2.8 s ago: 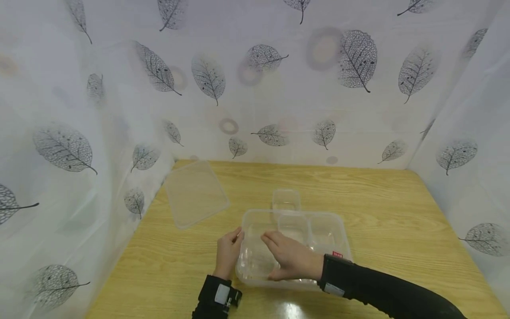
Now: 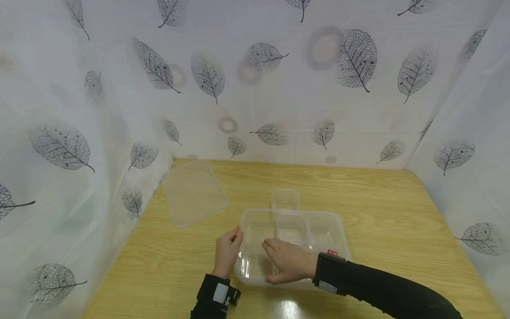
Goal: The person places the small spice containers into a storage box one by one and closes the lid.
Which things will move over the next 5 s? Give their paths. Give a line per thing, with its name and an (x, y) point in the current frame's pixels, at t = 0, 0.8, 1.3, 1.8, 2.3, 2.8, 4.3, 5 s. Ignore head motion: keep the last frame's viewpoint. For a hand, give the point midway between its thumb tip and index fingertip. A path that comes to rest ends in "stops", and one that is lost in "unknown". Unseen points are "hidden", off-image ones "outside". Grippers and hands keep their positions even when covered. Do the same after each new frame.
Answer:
small clear plastic container: (285, 202) (285, 202) (285, 202) (285, 202) (285, 202) (278, 197) (278, 189) (270, 187)
right hand: (264, 262) (266, 230) (278, 205) (280, 200) (278, 202) (278, 203) (278, 195) (271, 185)

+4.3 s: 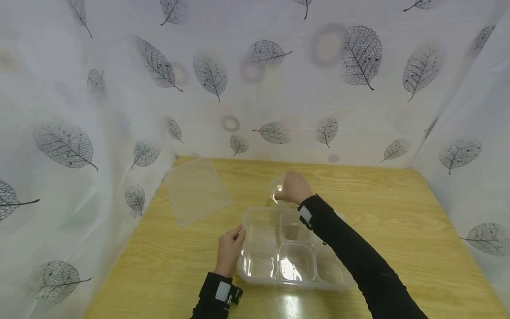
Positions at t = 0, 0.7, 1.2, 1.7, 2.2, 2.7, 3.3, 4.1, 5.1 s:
small clear plastic container: (281, 189) (272, 188) (259, 208) (259, 222) (259, 225) (258, 226) (259, 227) (259, 228) (263, 230)
right hand: (281, 194) (273, 184) (263, 204) (259, 218) (258, 221) (258, 224) (258, 223) (258, 224) (302, 214)

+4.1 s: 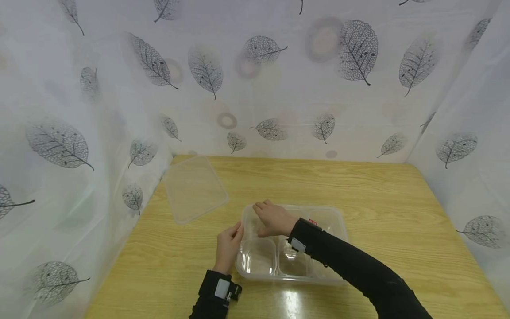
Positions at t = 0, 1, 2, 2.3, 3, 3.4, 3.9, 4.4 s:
right hand: (256, 221) (299, 211) (354, 233) (349, 237) stops

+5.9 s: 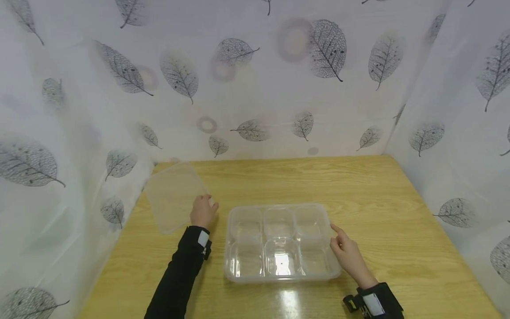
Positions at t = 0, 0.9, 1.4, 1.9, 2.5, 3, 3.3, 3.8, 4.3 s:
left hand: (214, 201) (213, 206) (213, 207) (213, 210) (212, 212) (214, 211) (215, 213) (214, 210) (205, 207)

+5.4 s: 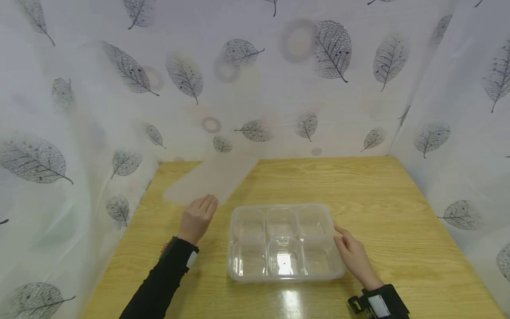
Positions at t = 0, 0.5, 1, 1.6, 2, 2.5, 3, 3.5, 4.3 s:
translucent plastic lid: (213, 178) (239, 181) (265, 195) (283, 212) (287, 215) (284, 213) (282, 213) (283, 214) (284, 225)
left hand: (213, 200) (227, 211) (243, 226) (253, 241) (254, 244) (242, 226) (232, 215) (228, 217) (229, 225)
right hand: (335, 232) (342, 228) (344, 220) (350, 216) (347, 215) (342, 219) (341, 220) (342, 224) (340, 234)

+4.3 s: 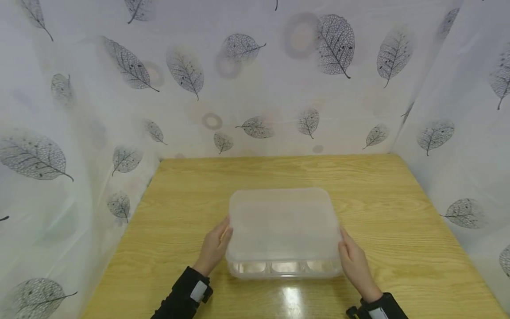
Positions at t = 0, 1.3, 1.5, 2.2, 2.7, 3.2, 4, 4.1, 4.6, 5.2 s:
translucent plastic lid: (284, 223) (284, 234) (284, 235) (284, 235) (281, 224) stops
clear plastic storage box: (285, 264) (285, 264) (285, 264) (283, 245) (280, 235) (280, 231) stops
left hand: (230, 223) (230, 231) (230, 232) (231, 233) (230, 223) (230, 219) (231, 219) (231, 217) (236, 203) (237, 202)
right hand: (341, 232) (342, 243) (342, 244) (342, 245) (337, 233) (335, 228) (336, 229) (336, 226) (323, 201) (319, 200)

